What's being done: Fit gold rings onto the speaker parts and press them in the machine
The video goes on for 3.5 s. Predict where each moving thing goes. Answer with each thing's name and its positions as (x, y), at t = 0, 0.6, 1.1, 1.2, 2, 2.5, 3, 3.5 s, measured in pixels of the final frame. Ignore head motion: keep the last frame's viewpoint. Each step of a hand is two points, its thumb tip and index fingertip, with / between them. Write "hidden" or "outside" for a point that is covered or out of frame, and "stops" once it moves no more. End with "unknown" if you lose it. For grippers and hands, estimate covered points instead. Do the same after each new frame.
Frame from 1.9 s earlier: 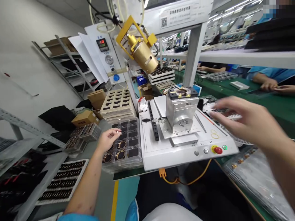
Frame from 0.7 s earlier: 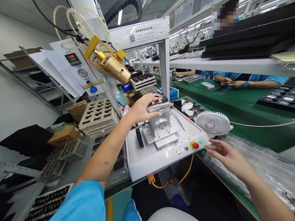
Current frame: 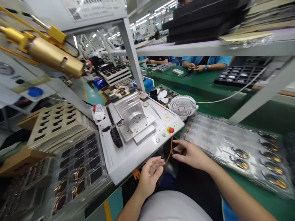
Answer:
gold ring: (174, 151) (166, 170) (164, 171) (164, 172) (157, 176) (153, 177) (168, 181) (167, 181)
black round speaker part with flex cable: (241, 153) (241, 153) (240, 150) (238, 146) (157, 159) (150, 156) (158, 152) (163, 157)
left hand: (162, 168)/(161, 159) (168, 173)/(166, 161) (165, 173)/(163, 163) (166, 175)/(164, 164) (154, 182)/(158, 159) (153, 187)/(150, 156) (174, 194)/(162, 159) (172, 195)/(167, 166)
right hand: (173, 156)/(171, 142) (184, 168)/(184, 154) (247, 153)/(240, 149) (238, 150)/(232, 143) (162, 157)/(160, 162) (155, 127)/(157, 124) (158, 153)/(157, 150) (161, 161)/(161, 157)

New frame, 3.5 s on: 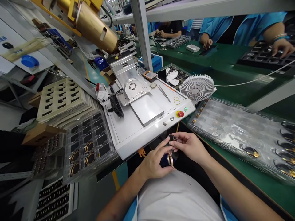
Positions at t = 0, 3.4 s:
gold ring: (171, 160) (149, 156)
black round speaker part with flex cable: (172, 139) (139, 161)
left hand: (175, 172)/(174, 147) (155, 168)/(148, 145)
right hand: (168, 142)/(168, 138) (174, 115)/(180, 116)

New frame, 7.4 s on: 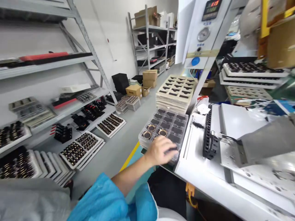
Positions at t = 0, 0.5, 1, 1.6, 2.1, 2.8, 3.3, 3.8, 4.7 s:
gold ring: (151, 128) (159, 132) (172, 138) (234, 115) outside outside stops
left hand: (178, 154)/(176, 148) (164, 137)/(163, 138) (183, 145)/(176, 147) outside/(281, 128) outside outside outside outside outside

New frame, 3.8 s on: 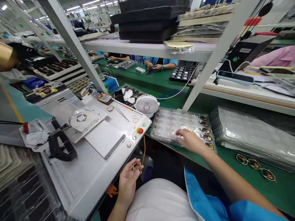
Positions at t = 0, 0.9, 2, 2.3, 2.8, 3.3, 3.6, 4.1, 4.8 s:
gold ring: (137, 168) (144, 183) (125, 187) (120, 189) (140, 185) (136, 184) (122, 181) (126, 185) (125, 185)
black round speaker part with flex cable: (181, 136) hidden (100, 187) (87, 189) (113, 169) (118, 170) (112, 182) (107, 196) (111, 192)
left hand: (138, 169)/(135, 160) (143, 194)/(144, 168) (121, 202)/(123, 168) (117, 209)/(114, 167) (148, 194)/(129, 167) (143, 190)/(133, 169) (124, 192)/(119, 173) (129, 199)/(118, 178) (129, 197)/(118, 179)

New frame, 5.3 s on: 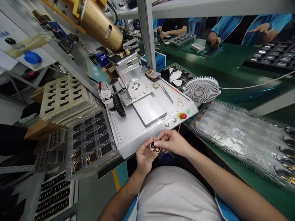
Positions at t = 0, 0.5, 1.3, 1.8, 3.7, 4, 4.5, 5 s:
gold ring: (155, 147) (156, 149) (157, 146) (192, 145) hidden hidden hidden hidden
gold ring: (122, 55) (122, 55) (122, 55) (122, 55) (122, 55) (139, 65) (158, 68) (189, 123)
gold ring: (92, 157) (92, 157) (92, 157) hidden (92, 149) (103, 127) (127, 61) (133, 64)
black round speaker part with flex cable: (155, 147) (156, 149) (157, 146) (192, 145) hidden hidden hidden hidden
left hand: (157, 154)/(152, 140) (164, 155)/(153, 135) (164, 152)/(155, 136) (170, 154)/(165, 138) (94, 152)/(95, 156) (108, 131)/(106, 123) (132, 67)/(130, 72) (143, 87)/(139, 65)
right hand: (154, 141)/(162, 139) (160, 126)/(167, 128) (160, 147)/(165, 148) (181, 145)/(186, 146) unknown

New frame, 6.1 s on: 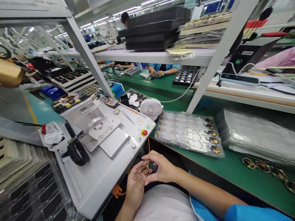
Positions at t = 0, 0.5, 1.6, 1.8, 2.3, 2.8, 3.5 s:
gold ring: (144, 171) (142, 175) (140, 187) (136, 196) (131, 190) (140, 191) (143, 190)
black round speaker part with flex cable: (208, 120) hidden (132, 173) (130, 179) (121, 178) (118, 174) (132, 169)
left hand: (144, 176)/(143, 162) (142, 179)/(142, 167) (143, 205)/(141, 167) (135, 214)/(137, 172) (129, 204)/(133, 168) (150, 202)/(127, 170) (154, 211)/(139, 175)

